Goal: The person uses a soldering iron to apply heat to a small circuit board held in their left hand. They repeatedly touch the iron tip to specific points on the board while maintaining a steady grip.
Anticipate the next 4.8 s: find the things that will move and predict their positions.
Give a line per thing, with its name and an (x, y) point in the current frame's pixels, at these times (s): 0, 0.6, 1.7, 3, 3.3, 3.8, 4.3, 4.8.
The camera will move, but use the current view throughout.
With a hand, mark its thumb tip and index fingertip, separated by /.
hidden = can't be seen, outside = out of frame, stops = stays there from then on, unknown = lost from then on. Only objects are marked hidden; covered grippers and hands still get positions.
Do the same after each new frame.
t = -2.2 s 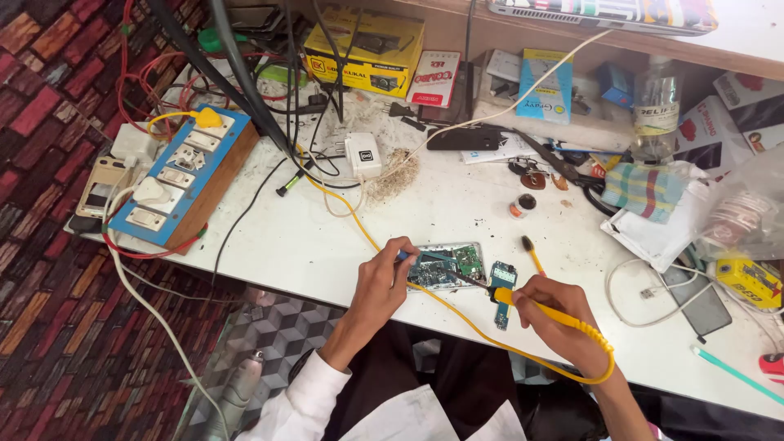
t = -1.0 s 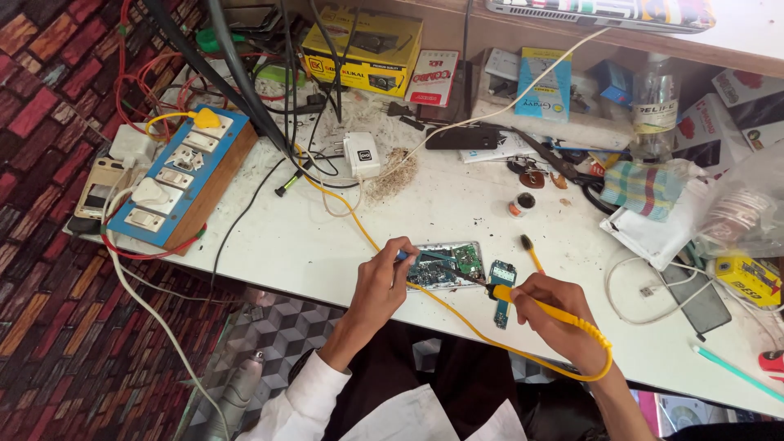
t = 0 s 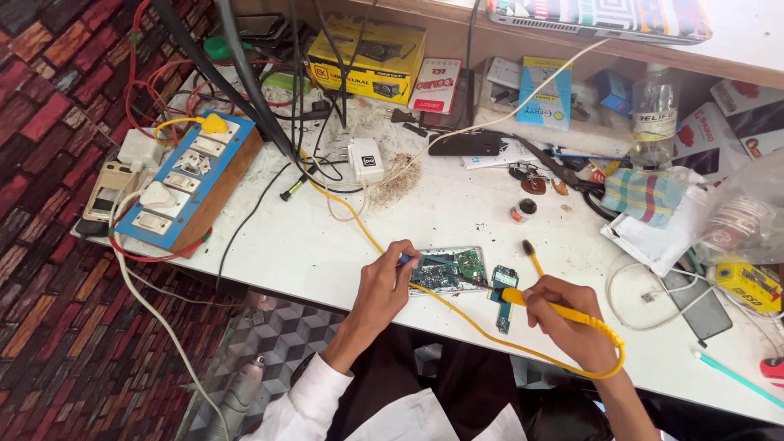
right hand: (530, 299)/(525, 305) (524, 300)/(523, 310) (520, 302)/(520, 310) (519, 300)/(525, 318) (516, 304)/(519, 313) (519, 300)/(523, 315) (512, 308)/(513, 309) (521, 300)/(520, 308)

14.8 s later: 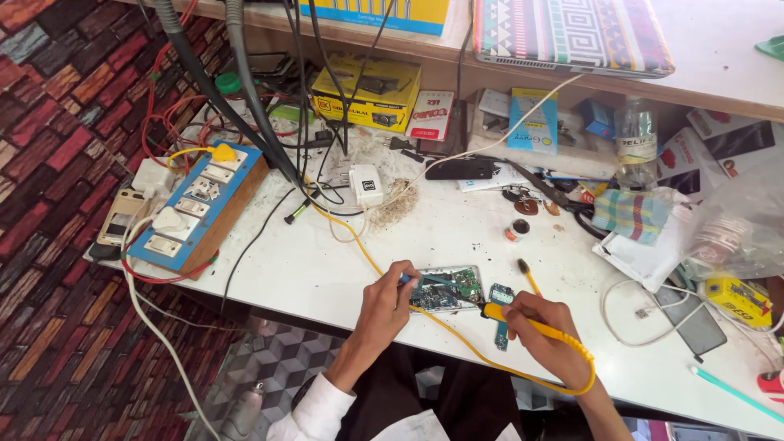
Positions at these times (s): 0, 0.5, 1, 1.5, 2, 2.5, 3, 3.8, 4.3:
right hand: (507, 312)/(509, 324) (514, 320)/(512, 322) (514, 327)/(513, 326) (520, 318)/(530, 337) (516, 325)/(520, 333) (517, 317)/(527, 336) (511, 325)/(523, 338) (506, 325)/(515, 336) (511, 318)/(521, 336)

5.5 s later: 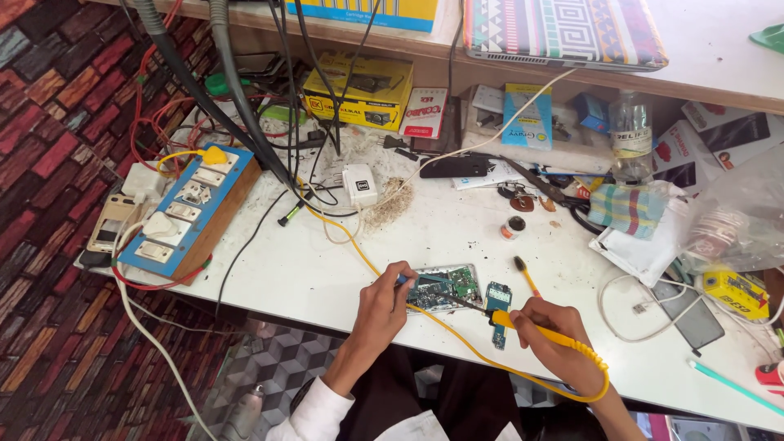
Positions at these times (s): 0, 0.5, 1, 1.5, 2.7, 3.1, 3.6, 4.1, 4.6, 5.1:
yellow soldering iron: (537, 330) (533, 332) (535, 327) (547, 325) (546, 322) (540, 326) (530, 333) (528, 336) (521, 341) (525, 335)
right hand: (515, 317)/(525, 337) (509, 326)/(516, 332) (512, 314)/(525, 332) (524, 313)/(529, 328) (523, 308)/(529, 326) (519, 313)/(524, 328) (510, 319)/(518, 330) (508, 322)/(513, 330) (500, 332)/(505, 334) (506, 321)/(517, 334)

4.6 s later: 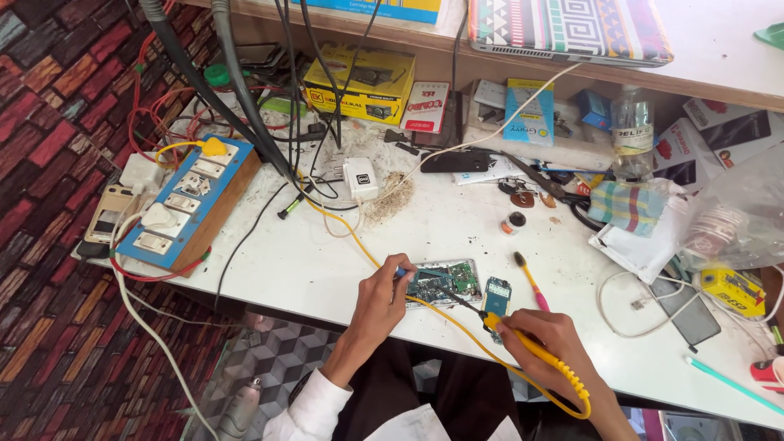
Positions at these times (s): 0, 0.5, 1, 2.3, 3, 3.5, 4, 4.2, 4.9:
yellow soldering iron: (521, 338) (524, 332) (520, 334) (537, 323) stops
right hand: (499, 328)/(505, 331) (506, 318)/(517, 331) (502, 319)/(511, 334) (513, 316)/(518, 325) (512, 310)/(515, 323) (515, 305)/(524, 326) (509, 314)/(513, 325) (508, 312)/(515, 326) (516, 312)/(523, 329)

